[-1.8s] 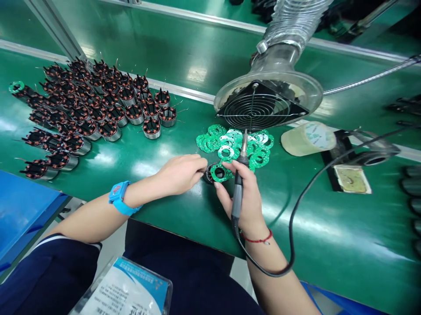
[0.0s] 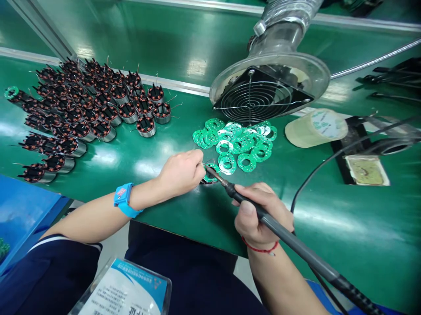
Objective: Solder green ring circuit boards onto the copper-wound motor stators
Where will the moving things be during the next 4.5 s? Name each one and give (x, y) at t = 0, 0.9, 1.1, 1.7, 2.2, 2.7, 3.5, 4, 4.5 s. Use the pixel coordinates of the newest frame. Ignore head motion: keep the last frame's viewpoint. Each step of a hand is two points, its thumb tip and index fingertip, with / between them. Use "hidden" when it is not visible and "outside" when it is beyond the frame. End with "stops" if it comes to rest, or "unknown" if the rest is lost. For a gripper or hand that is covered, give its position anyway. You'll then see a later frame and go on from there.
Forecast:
soldering iron: (264, 217) (235, 184) (238, 185) (240, 188) (235, 184) (281, 175) (326, 167) (339, 171) (301, 182)
copper-wound stator with green ring board: (209, 175) (208, 173) (210, 174) (211, 174) (214, 173) (216, 174) (245, 15) (171, 63) (171, 63)
left hand: (195, 164)/(197, 170) (206, 186)/(212, 164) (209, 183)/(213, 162) (211, 183)/(220, 166) (210, 183)/(212, 164) (208, 185)/(219, 161) (200, 65)/(196, 49) (180, 57)/(171, 47) (142, 147)/(145, 137)
right hand: (239, 200)/(235, 188) (213, 179)/(225, 160) (216, 178)/(228, 162) (215, 180)/(233, 161) (214, 177)/(227, 161) (250, 169)/(273, 148) (318, 151)/(322, 134) (325, 154)/(327, 137) (281, 164)/(283, 150)

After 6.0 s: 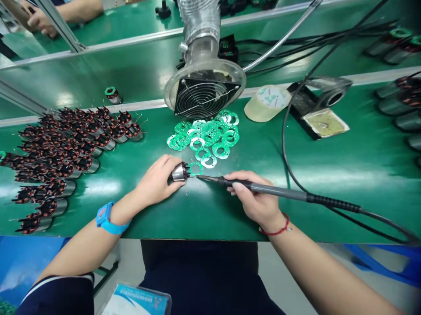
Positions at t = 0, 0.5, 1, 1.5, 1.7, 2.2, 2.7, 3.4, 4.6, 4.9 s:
soldering iron: (260, 188) (258, 187) (256, 187) (256, 187) (254, 195) (250, 206) (240, 195) (218, 173) (197, 172) (194, 173)
green ring circuit board: (196, 168) (196, 168) (196, 168) (196, 168) (196, 168) (196, 168) (196, 168) (194, 179) (191, 168) (189, 169)
right hand: (231, 182)/(223, 179) (231, 182)/(223, 178) (231, 183)/(226, 177) (233, 183)/(227, 177) (230, 187)/(223, 184) (228, 194)/(221, 191) (219, 183)/(213, 168) (196, 170)/(200, 153) (185, 175)/(180, 154) (187, 175)/(175, 161)

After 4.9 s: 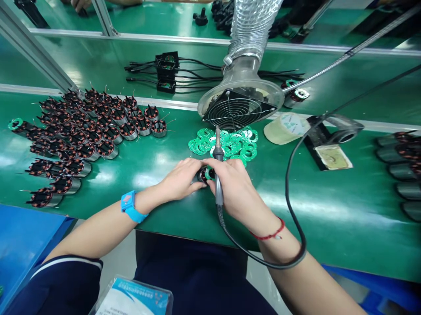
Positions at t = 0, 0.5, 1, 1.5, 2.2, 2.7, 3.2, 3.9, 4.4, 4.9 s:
soldering iron: (218, 178) (226, 184) (230, 192) (232, 190) (223, 183) (231, 180) (235, 189) (271, 197) (244, 187) (232, 179)
copper-wound motor stator: (205, 175) (207, 178) (211, 181) (208, 181) (205, 176) (213, 177) stops
left hand: (205, 184)/(205, 173) (201, 183)/(209, 170) (215, 186)/(221, 173) (208, 185)/(220, 174) (195, 184)/(198, 173) (209, 175)/(206, 176) (205, 171)/(203, 174) (199, 167)/(199, 171) (199, 169)/(198, 171) (203, 180)/(199, 180)
right hand: (210, 178)/(201, 163) (205, 183)/(216, 163) (219, 187)/(222, 168) (217, 187)/(224, 170) (211, 183)/(206, 165) (209, 184)/(216, 162) (218, 183)/(218, 168) (243, 189)/(237, 182) (225, 182)/(226, 161) (212, 184)/(217, 160)

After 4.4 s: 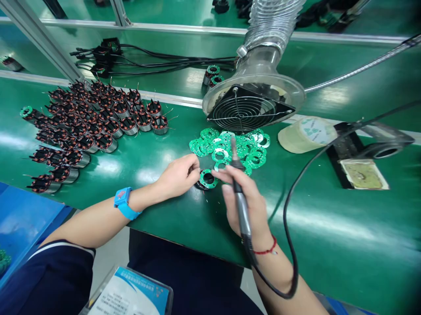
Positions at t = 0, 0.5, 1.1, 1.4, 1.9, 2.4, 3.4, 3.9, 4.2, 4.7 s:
soldering iron: (240, 197) (229, 186) (213, 202) (222, 205) (260, 212) (258, 210) (221, 194) (238, 207) (257, 214) (256, 213)
copper-wound motor stator: (206, 181) (205, 180) (195, 186) (196, 186) (198, 184) (198, 184) stops
green ring circuit board: (209, 179) (209, 178) (196, 184) (198, 183) (200, 182) (200, 182) (194, 184) (197, 182) stops
left hand: (196, 170)/(195, 173) (199, 183)/(195, 183) (198, 176)/(198, 179) (195, 175)/(194, 179) (192, 174)/(192, 177) (191, 173)/(191, 176) (197, 177)/(197, 178) (194, 173)/(192, 176) stops
right hand: (221, 188)/(224, 166) (208, 188)/(215, 164) (201, 194)/(197, 175) (208, 190)/(203, 173) (239, 201)/(230, 191) (236, 198)/(233, 180) (200, 192)/(206, 168) (217, 191)/(217, 173) (233, 203)/(227, 192) (236, 199)/(237, 182)

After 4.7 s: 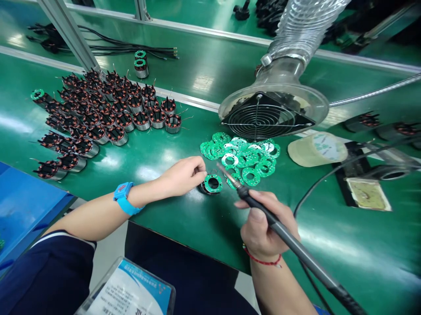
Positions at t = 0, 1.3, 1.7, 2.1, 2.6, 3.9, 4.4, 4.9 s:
soldering iron: (271, 220) (236, 196) (238, 195) (237, 194) (318, 206) (328, 208) (326, 208) (325, 209)
copper-wound motor stator: (210, 185) (215, 185) (222, 184) (225, 183) (231, 187) (169, 46) stops
green ring circuit board: (213, 183) (217, 184) (225, 182) (228, 181) (235, 185) (169, 36) stops
left hand: (204, 174)/(202, 176) (210, 192)/(222, 170) (206, 191)/(213, 169) (208, 194)/(219, 177) (212, 192)/(231, 178) unknown
right hand: (250, 205)/(253, 188) (210, 191)/(224, 171) (215, 187)/(231, 173) (216, 186)/(231, 171) (294, 183)/(307, 166) (312, 199)/(301, 178) unknown

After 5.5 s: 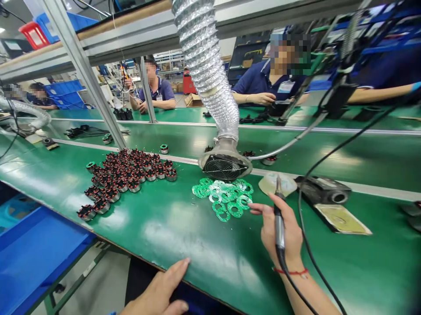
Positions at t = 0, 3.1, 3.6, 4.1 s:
soldering iron: (279, 223) (274, 211) stops
right hand: (264, 206)/(264, 196) (269, 199)/(263, 189) (265, 199)/(262, 190) (264, 200)/(263, 191)

